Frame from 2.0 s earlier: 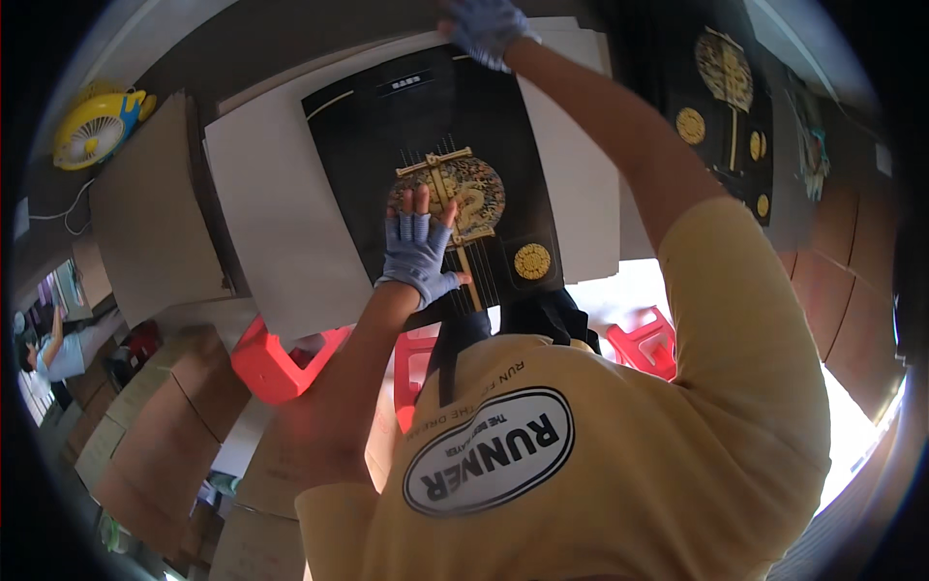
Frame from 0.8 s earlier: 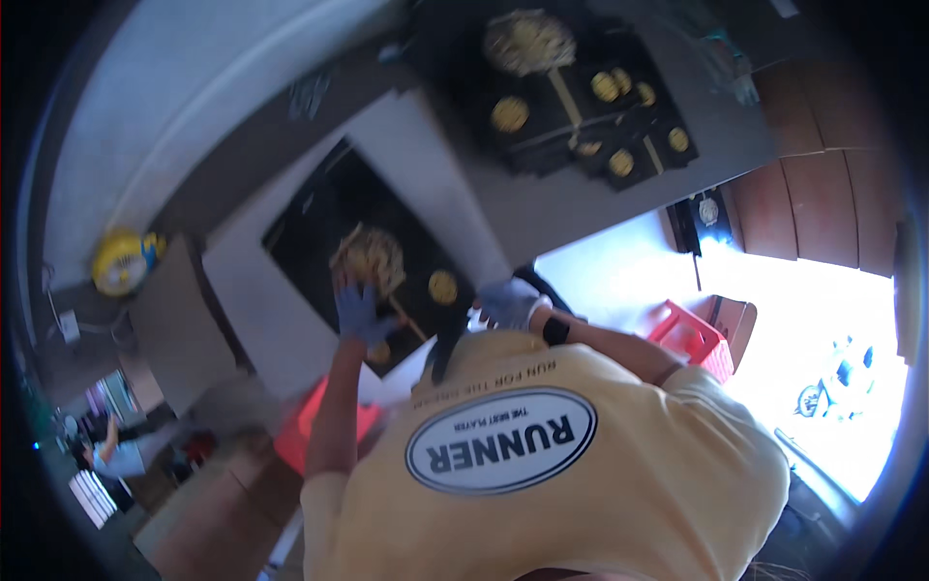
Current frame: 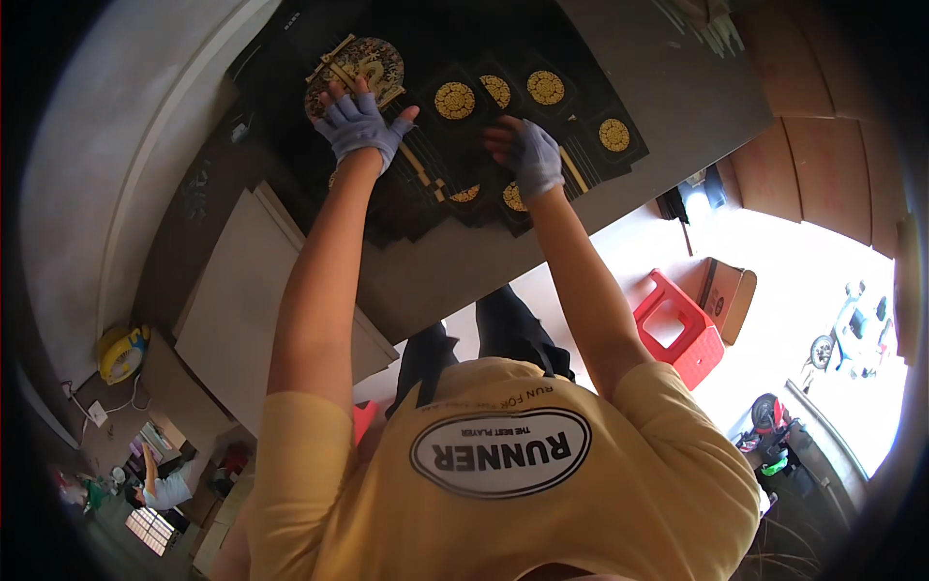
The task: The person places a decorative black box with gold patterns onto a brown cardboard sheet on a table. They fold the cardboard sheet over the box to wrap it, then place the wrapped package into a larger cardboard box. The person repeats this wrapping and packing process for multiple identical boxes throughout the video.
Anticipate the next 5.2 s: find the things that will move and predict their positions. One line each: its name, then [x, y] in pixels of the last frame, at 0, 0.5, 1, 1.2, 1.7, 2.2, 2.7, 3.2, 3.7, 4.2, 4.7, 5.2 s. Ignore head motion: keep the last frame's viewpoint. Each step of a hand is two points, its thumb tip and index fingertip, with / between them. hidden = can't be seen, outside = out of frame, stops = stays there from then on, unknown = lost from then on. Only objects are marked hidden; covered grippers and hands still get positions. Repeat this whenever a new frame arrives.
black sheet with gold emblem and white back: [247, 312] [247, 312] [247, 312] [311, 271] [310, 273] [325, 257] [313, 279] [329, 267] [336, 274] [354, 288] [358, 287] [335, 274]
left hand: [418, 111]/[357, 75] [277, 234]/[263, 219] [279, 385]/[273, 384] [268, 375]/[248, 379] [282, 375]/[257, 369] [270, 375]/[252, 372] [227, 373]/[207, 361] [252, 313]/[235, 297] [257, 316]/[239, 302] [253, 320]/[232, 307] [251, 322]/[234, 307] [260, 318]/[242, 303]
right hand: [520, 126]/[507, 120] [387, 274]/[391, 251] [350, 267]/[360, 245] [343, 256]/[360, 231] [338, 249]/[361, 225] [365, 183]/[384, 164] [266, 279]/[238, 238] [248, 306]/[232, 276] [266, 313]/[249, 289] [262, 313]/[244, 289] [266, 317]/[247, 290] [303, 348]/[282, 327]

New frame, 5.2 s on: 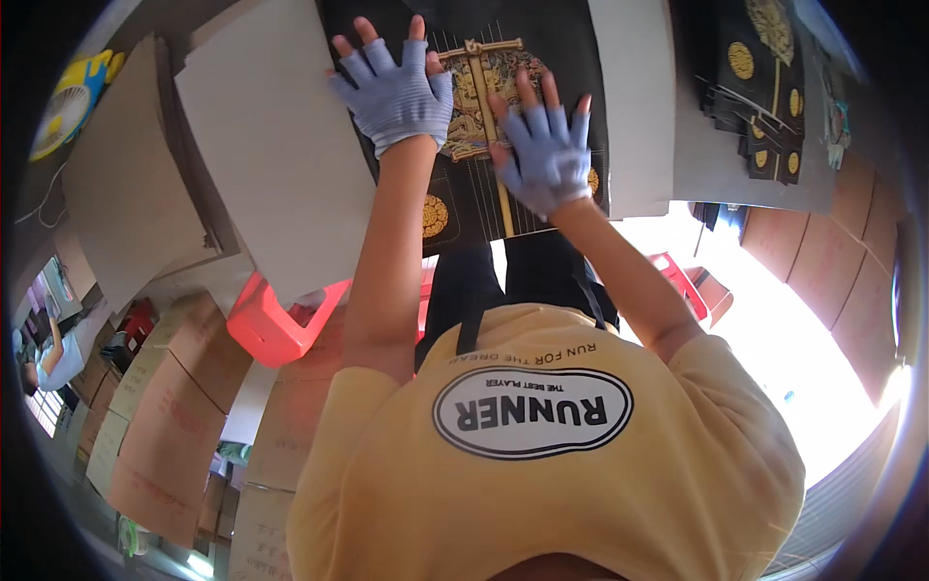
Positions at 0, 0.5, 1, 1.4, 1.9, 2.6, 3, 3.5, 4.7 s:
black sheet with gold emblem and white back: [479, 87] [466, 77] [477, 88] [464, 90] [480, 88] [478, 77] [474, 93] [493, 93] [747, 12]
left hand: [435, 61]/[425, 22] [506, 155]/[483, 113] [518, 152]/[494, 110] [500, 146]/[481, 106] [486, 155]/[470, 111] [493, 156]/[475, 110] [487, 167]/[469, 121] [488, 147]/[472, 107] [721, 34]/outside
right hand: [495, 142]/[494, 92] [467, 79]/[469, 59] [333, 209]/[296, 208] [427, 231]/[399, 217] outside [537, 102]/[532, 51] outside [542, 235]/[529, 192] [762, 100]/[753, 98]

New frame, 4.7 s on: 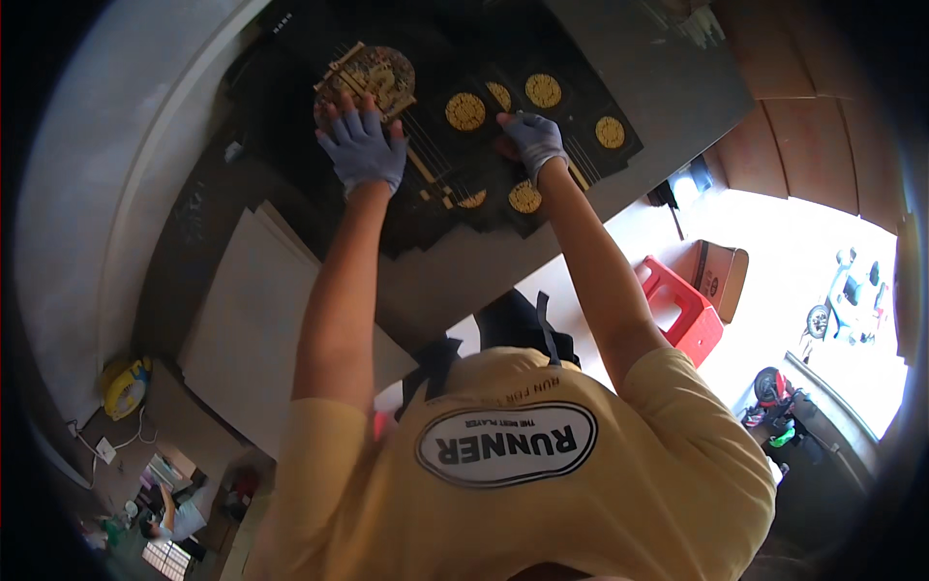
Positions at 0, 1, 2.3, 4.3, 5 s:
black sheet with gold emblem and white back: [363, 87] [383, 99] stops
black sheet with gold emblem and white back: [261, 334] [261, 334] [272, 365] [286, 370] [278, 370]
left hand: [393, 119]/[363, 91] [312, 178]/[293, 168] [266, 407]/[256, 412] [263, 334]/[242, 323] unknown
right hand: [499, 112]/[498, 114] [443, 177]/[454, 128] [397, 199]/[413, 182] [287, 327]/[262, 304] unknown

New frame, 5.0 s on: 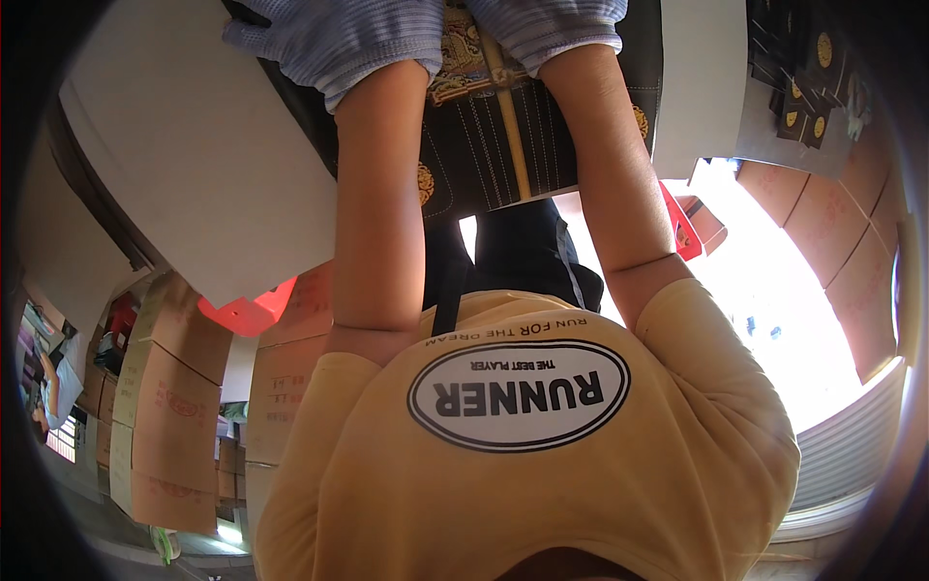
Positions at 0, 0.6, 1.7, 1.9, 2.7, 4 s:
black sheet with gold emblem and white back: [469, 20] [458, 6] outside [473, 6] [457, 2] [443, 8]

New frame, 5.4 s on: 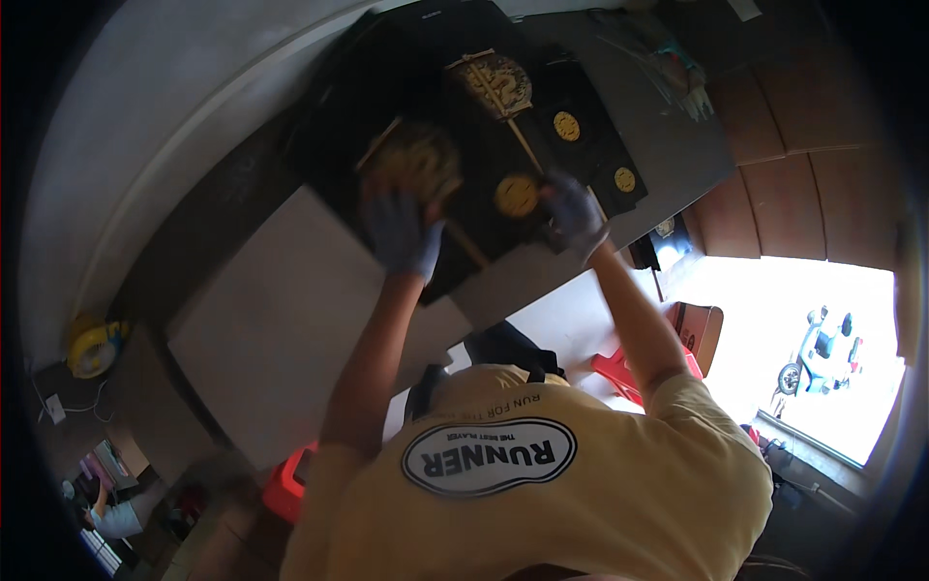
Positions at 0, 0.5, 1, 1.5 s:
black sheet with gold emblem and white back: [411, 163] [467, 112] [470, 100] [470, 100]
large sheet with white back: [298, 327] [298, 327] [267, 366] [275, 374]
left hand: [437, 202]/[403, 169] [496, 143]/[478, 111] [323, 367]/[311, 362] [250, 379]/[243, 377]
right hand: [545, 181]/[538, 174] [590, 158]/[598, 137] [414, 231]/[439, 218] [447, 181]/[456, 170]

